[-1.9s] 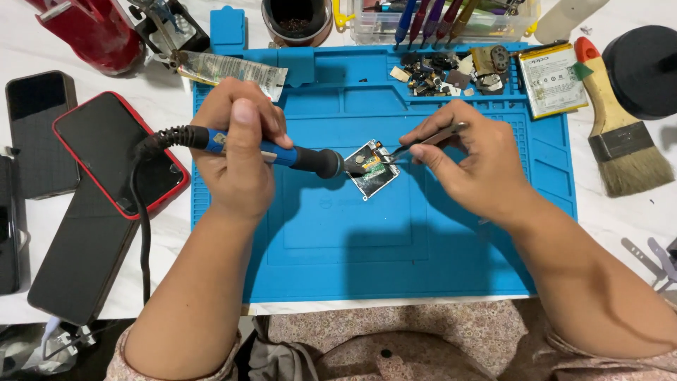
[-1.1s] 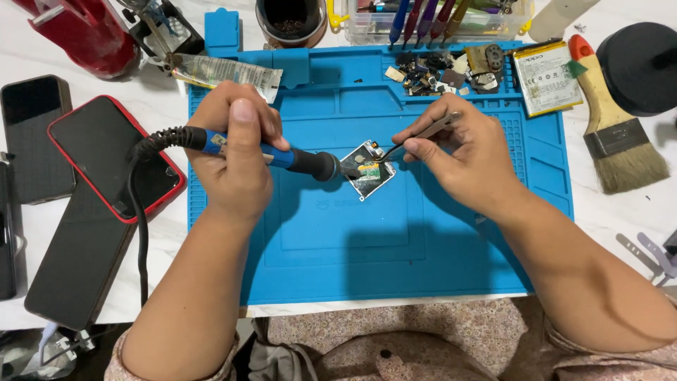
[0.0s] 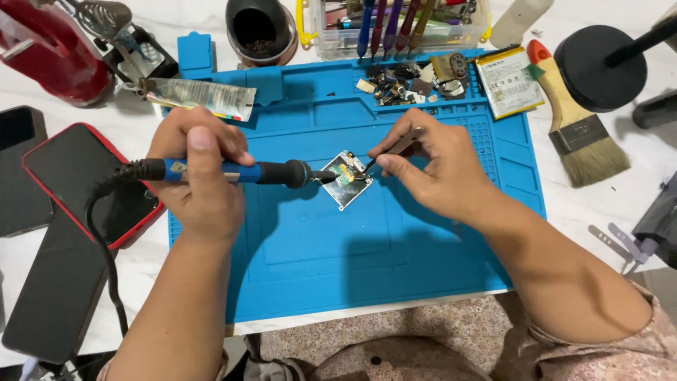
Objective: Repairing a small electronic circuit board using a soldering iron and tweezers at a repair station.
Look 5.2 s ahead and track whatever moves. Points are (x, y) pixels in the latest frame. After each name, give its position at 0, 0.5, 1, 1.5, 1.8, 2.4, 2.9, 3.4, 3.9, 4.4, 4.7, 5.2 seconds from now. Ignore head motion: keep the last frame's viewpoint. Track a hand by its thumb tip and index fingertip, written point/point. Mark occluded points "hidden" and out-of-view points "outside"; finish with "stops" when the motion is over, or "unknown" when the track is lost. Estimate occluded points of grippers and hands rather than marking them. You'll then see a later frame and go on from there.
left hand: (200, 130)/(228, 151) (207, 131)/(236, 155) (212, 128)/(242, 157) (218, 131)/(247, 160) (211, 131)/(243, 156) (205, 133)/(237, 155) (216, 137)/(243, 160) (220, 134)/(248, 163) (214, 134)/(244, 161) (217, 139)/(247, 160) stops
right hand: (380, 156)/(385, 148) (375, 162)/(379, 153) (379, 152)/(388, 147) (371, 159)/(378, 155) (369, 161)/(375, 155) (371, 159)/(379, 152) (373, 166)/(378, 162) stops

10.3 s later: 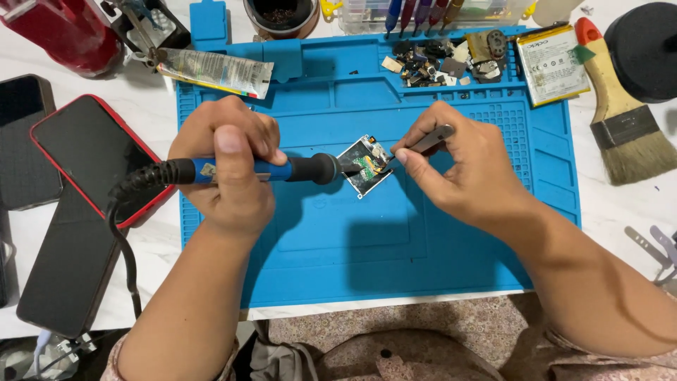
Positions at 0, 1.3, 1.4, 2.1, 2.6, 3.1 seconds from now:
blue and black soldering iron: (262, 169) (220, 77) (218, 77) (237, 72) (244, 74) (226, 128)
left hand: (232, 128)/(261, 152) (216, 67)/(217, 59) (222, 63)/(217, 57) (256, 49)/(256, 45) (265, 60)/(262, 68) (153, 99)/(214, 134)

